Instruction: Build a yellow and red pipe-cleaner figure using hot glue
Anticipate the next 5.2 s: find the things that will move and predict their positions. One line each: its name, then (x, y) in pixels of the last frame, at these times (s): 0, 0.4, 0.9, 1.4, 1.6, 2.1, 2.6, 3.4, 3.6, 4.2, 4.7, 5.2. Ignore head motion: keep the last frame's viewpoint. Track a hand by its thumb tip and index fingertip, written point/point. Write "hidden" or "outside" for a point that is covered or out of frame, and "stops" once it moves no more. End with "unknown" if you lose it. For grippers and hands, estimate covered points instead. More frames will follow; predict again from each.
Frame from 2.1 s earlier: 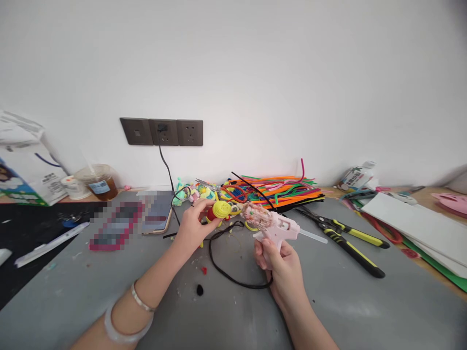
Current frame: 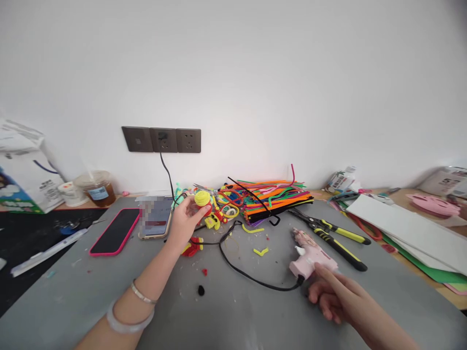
red and yellow pipe-cleaner body: (202, 201) (201, 200) (200, 202) (203, 202) (212, 210) (215, 215) (221, 223) (220, 225) (220, 224) (220, 221) (216, 215) (212, 211)
yellow pipe-cleaner head with red hat: (212, 221) (212, 221) (216, 212) (230, 190) (236, 191) (236, 188) (232, 191) (227, 195) (227, 195) (227, 195) (225, 190) (229, 195)
left hand: (211, 205)/(206, 200) (208, 204)/(205, 198) (205, 202)/(205, 197) (207, 202)/(205, 198) (216, 213)/(214, 208) (219, 209)/(221, 214) (227, 225)/(220, 221) (227, 223)/(219, 220) (227, 222)/(221, 219) (228, 220)/(220, 218) (225, 215)/(216, 215) (220, 213)/(215, 207)
right hand: (308, 264)/(309, 286) (239, 228)/(231, 218) (224, 216)/(216, 210) (235, 186)/(232, 185) (239, 184)/(239, 179) (244, 182)/(240, 181) (238, 187)/(233, 184) (231, 191)/(225, 186) (231, 191)/(226, 187) (230, 192)/(225, 189) (232, 190)/(229, 179) (233, 190)/(234, 187)

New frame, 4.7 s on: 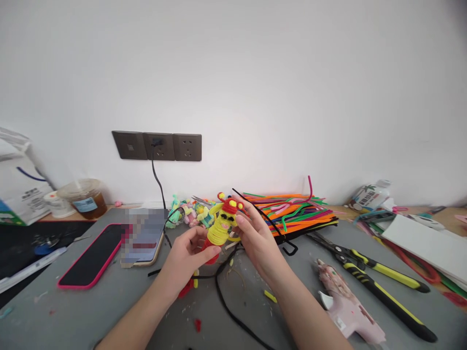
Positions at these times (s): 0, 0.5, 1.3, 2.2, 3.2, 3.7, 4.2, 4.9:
left hand: (226, 247)/(215, 241) (220, 242)/(214, 230) (217, 241)/(210, 231) (217, 242)/(208, 238) stops
right hand: (236, 213)/(232, 196) (237, 213)/(239, 208) (237, 216)/(242, 214) (236, 216)/(241, 218) (234, 218)/(240, 216) (235, 217)/(241, 217) stops

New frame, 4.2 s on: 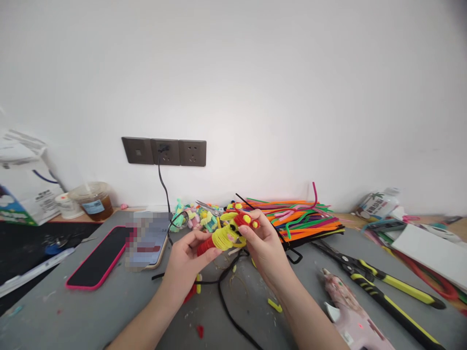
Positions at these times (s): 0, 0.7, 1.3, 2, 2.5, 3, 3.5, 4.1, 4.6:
red and yellow pipe-cleaner body: (212, 243) (212, 243) (213, 243) (212, 243) (212, 243) (213, 243) (213, 244) (213, 244) (222, 253)
yellow pipe-cleaner head with red hat: (236, 227) (236, 226) (237, 227) (237, 227) (237, 226) (238, 227) (238, 227) (237, 229) (223, 226)
right hand: (240, 224)/(246, 223) (239, 223)/(248, 224) (240, 222)/(249, 224) (240, 224)/(249, 224) (241, 224)/(250, 224) (241, 225)/(249, 226) (250, 217)/(245, 206) (247, 222)/(241, 217) (256, 217)/(236, 212)

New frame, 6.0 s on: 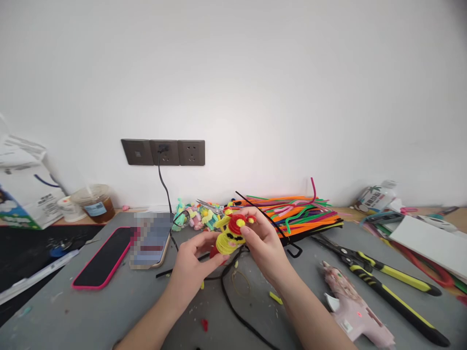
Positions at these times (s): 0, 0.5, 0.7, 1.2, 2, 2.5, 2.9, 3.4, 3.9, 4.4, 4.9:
yellow pipe-cleaner head with red hat: (233, 229) (233, 230) (233, 229) (229, 230) (224, 233) stops
left hand: (228, 255)/(226, 239) (230, 256)/(227, 240) (230, 256)/(227, 241) (229, 255)/(225, 240) (228, 255)/(215, 234) (225, 254)/(212, 219) (225, 257)/(216, 222) (226, 255)/(229, 236) stops
right hand: (241, 225)/(240, 218) (239, 225)/(237, 220) (237, 226)/(236, 220) (233, 227)/(232, 222) (223, 230)/(224, 228) (224, 232)/(222, 228) stops

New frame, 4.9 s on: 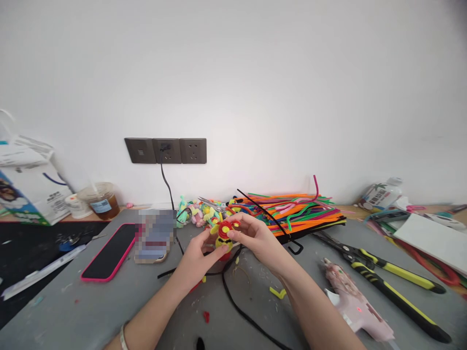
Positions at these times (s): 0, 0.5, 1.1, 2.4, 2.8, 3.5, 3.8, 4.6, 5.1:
red and yellow pipe-cleaner body: (224, 248) (223, 248) (224, 247) (224, 248) (224, 248) (223, 244) (223, 243) (215, 238) (215, 245)
yellow pipe-cleaner head with red hat: (225, 231) (225, 231) (225, 231) (225, 231) (226, 232) (226, 214) (227, 214) (223, 209) (226, 230)
left hand: (231, 243)/(229, 231) (232, 244)/(230, 231) (232, 242)/(229, 231) (228, 253)/(230, 243) (227, 253)/(230, 247) (226, 240)/(231, 231) (227, 241)/(231, 231) (220, 235)/(222, 230) (222, 246)/(216, 252)
right hand: (226, 231)/(226, 226) (226, 232)/(227, 227) (227, 232)/(230, 229) (226, 231)/(231, 229) (226, 231)/(230, 229) (232, 219)/(225, 211) (229, 222)/(222, 212) (233, 219)/(231, 203) (309, 273)/(310, 262)

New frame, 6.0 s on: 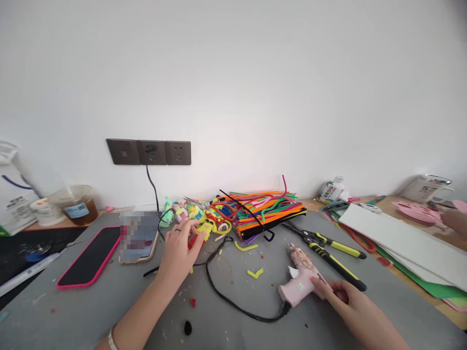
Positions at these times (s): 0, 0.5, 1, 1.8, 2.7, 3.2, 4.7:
pink hot glue gun: (305, 278) (306, 279) (294, 261) (202, 230) (210, 228) (211, 230) (214, 228)
left hand: (201, 231)/(200, 227) (195, 224)/(196, 226) (223, 250)/(226, 246) (212, 235)/(222, 246) (200, 237)/(226, 248) (195, 233)/(213, 269) (210, 241)/(218, 267)
right hand: (312, 273)/(322, 295) (317, 274)/(326, 278) (318, 261)/(313, 245) (234, 226)/(236, 244) (238, 223)/(234, 241) (222, 245)/(213, 239) (259, 242)/(232, 237)

